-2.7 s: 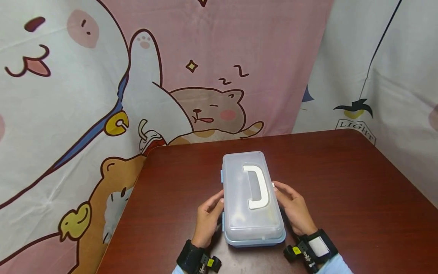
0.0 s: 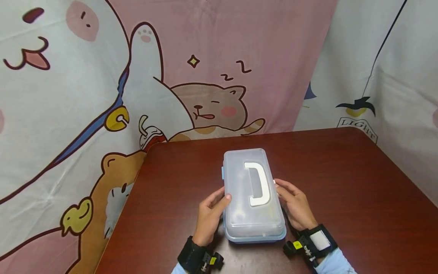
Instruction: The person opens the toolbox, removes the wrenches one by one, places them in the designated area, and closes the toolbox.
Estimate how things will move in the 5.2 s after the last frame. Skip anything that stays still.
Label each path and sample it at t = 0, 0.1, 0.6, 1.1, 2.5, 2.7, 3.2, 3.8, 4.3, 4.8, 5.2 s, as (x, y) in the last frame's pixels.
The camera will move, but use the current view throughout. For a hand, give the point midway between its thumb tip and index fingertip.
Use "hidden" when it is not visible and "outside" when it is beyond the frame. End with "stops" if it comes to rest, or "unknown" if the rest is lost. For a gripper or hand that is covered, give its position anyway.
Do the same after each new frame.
right hand: (276, 184) (276, 184) (276, 187) (275, 187) (275, 186) (274, 187) (276, 185) (277, 185) (279, 186) (282, 186) (289, 187)

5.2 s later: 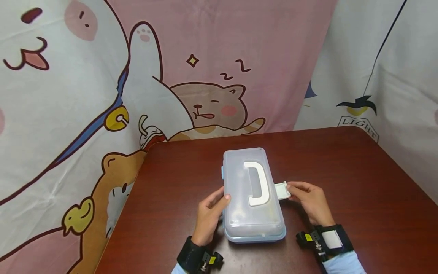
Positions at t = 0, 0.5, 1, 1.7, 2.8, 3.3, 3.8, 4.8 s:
blue toolbox with translucent lid: (252, 196) (252, 196) (253, 196) (253, 195) (251, 195) (249, 192) (246, 192) (237, 193)
left hand: (226, 194) (226, 194) (235, 198) (271, 227) (267, 222) (254, 218) (233, 217) (187, 221)
right hand: (289, 186) (287, 193) (288, 192) (285, 192) (277, 195) stops

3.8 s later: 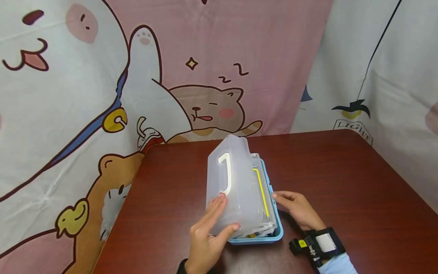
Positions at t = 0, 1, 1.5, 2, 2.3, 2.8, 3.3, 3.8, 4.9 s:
blue toolbox with translucent lid: (244, 193) (235, 194) (230, 194) (227, 196) (226, 197) (227, 197) stops
left hand: (231, 217) (186, 221) (174, 227) (171, 232) (173, 238) (176, 242) (179, 243) (178, 245) (187, 252)

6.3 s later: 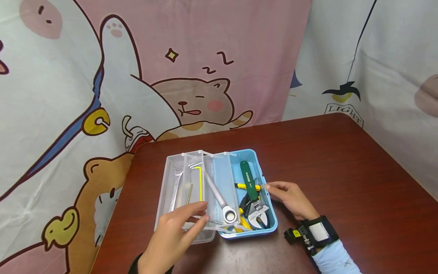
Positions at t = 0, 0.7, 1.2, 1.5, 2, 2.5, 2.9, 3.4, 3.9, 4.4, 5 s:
left hand: (207, 215) (226, 214) (243, 218) (245, 214) (247, 203) (250, 205) (254, 209) (253, 211) (255, 211) (258, 207) (258, 204)

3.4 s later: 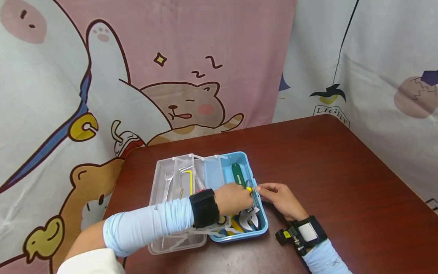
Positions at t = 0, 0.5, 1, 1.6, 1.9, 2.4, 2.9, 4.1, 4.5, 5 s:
left hand: (244, 213) (246, 213) (249, 209) (249, 206) (248, 206) (249, 211) (249, 210) (248, 216) (248, 208) (249, 199)

